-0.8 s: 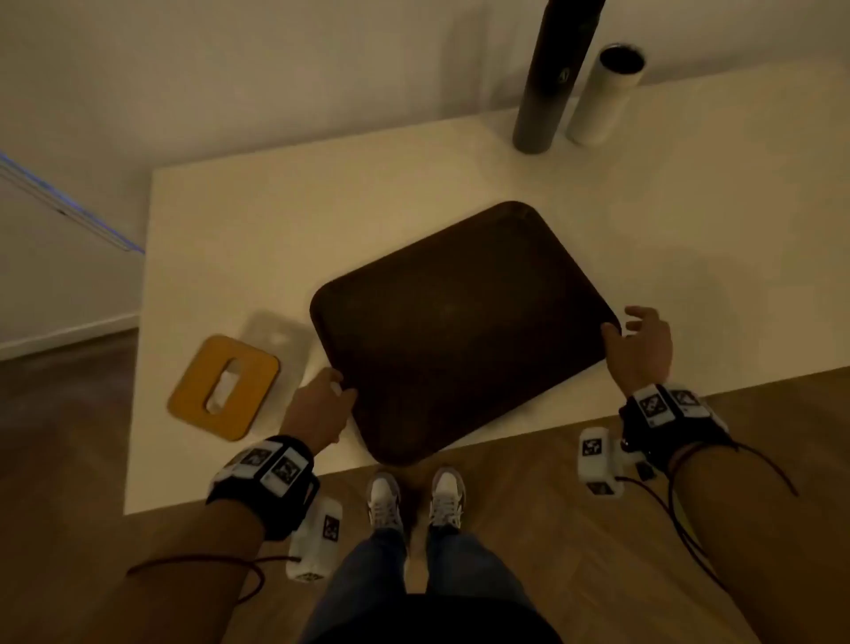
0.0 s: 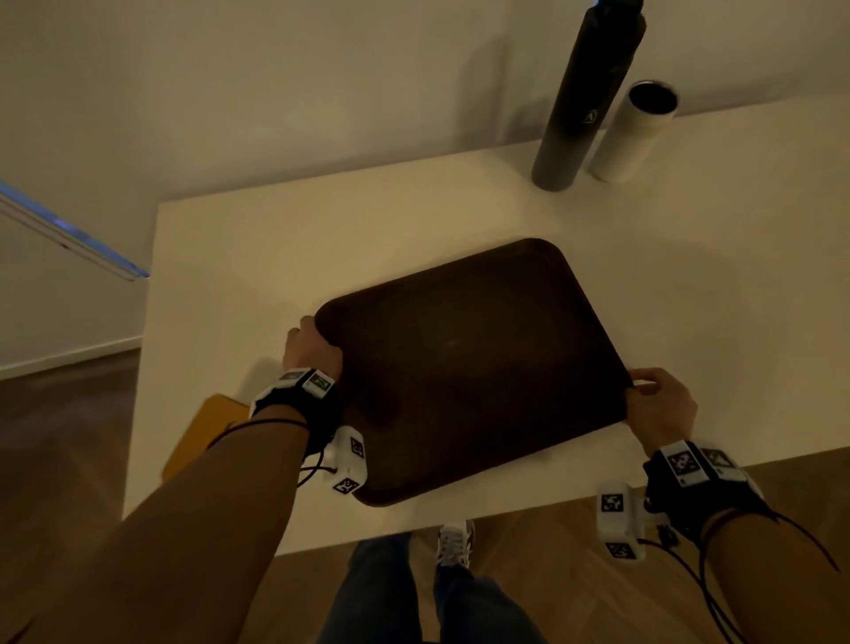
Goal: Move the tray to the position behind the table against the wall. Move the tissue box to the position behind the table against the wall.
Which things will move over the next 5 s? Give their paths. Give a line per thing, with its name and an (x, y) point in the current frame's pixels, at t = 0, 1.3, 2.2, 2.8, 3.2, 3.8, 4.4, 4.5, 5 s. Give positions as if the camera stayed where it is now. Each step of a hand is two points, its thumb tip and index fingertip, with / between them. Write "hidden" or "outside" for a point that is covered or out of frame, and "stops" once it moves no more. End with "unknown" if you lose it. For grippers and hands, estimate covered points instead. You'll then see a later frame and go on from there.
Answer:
dark brown tray: (465, 368) (422, 241) (419, 237) (426, 229) stops
tissue box with yellow wooden lid: (207, 436) (207, 436) (207, 436) (207, 436) (207, 436) (217, 401) (171, 242) (172, 228) (186, 205)
left hand: (326, 350)/(316, 332) (292, 205)/(300, 182) (289, 203)/(281, 181) (181, 344)/(190, 343) (167, 453)/(183, 453) (144, 405)/(164, 415) (110, 234)/(117, 250) (113, 217)/(123, 233) (129, 198)/(141, 212)
right hand: (627, 388)/(623, 377) (555, 270)/(555, 257) (546, 260)/(557, 252) (470, 350)/(468, 339) (294, 429)/(294, 413) (250, 378)/(250, 375) (197, 215)/(193, 225) (198, 200)/(193, 209) (211, 177)/(209, 191)

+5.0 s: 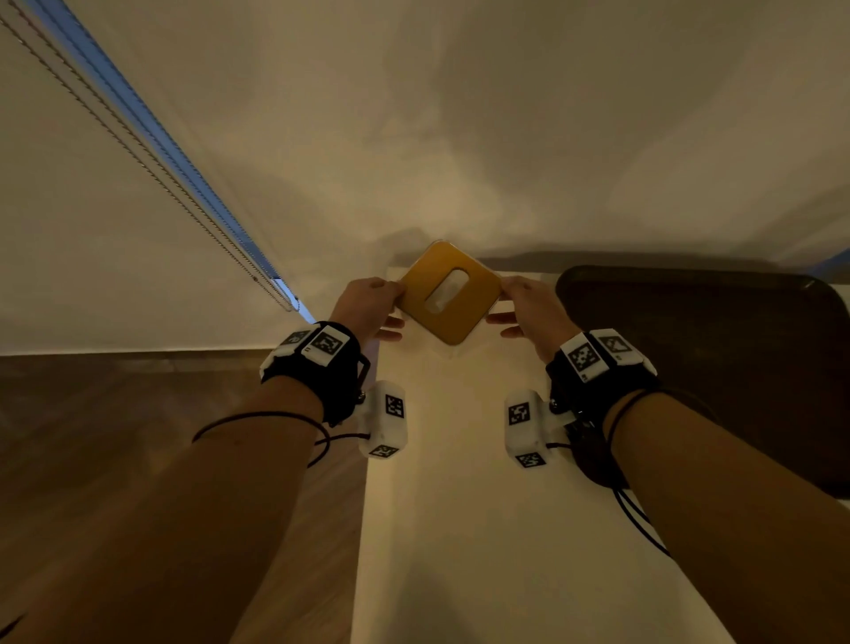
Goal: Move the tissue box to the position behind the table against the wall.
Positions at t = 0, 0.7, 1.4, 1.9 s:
left hand: (403, 283)/(407, 299) (404, 296)/(389, 307) (405, 288)/(405, 284) (397, 282)/(399, 278)
right hand: (504, 277)/(484, 286) (502, 280)/(495, 279) (486, 289)/(480, 281) (479, 283)/(472, 275)

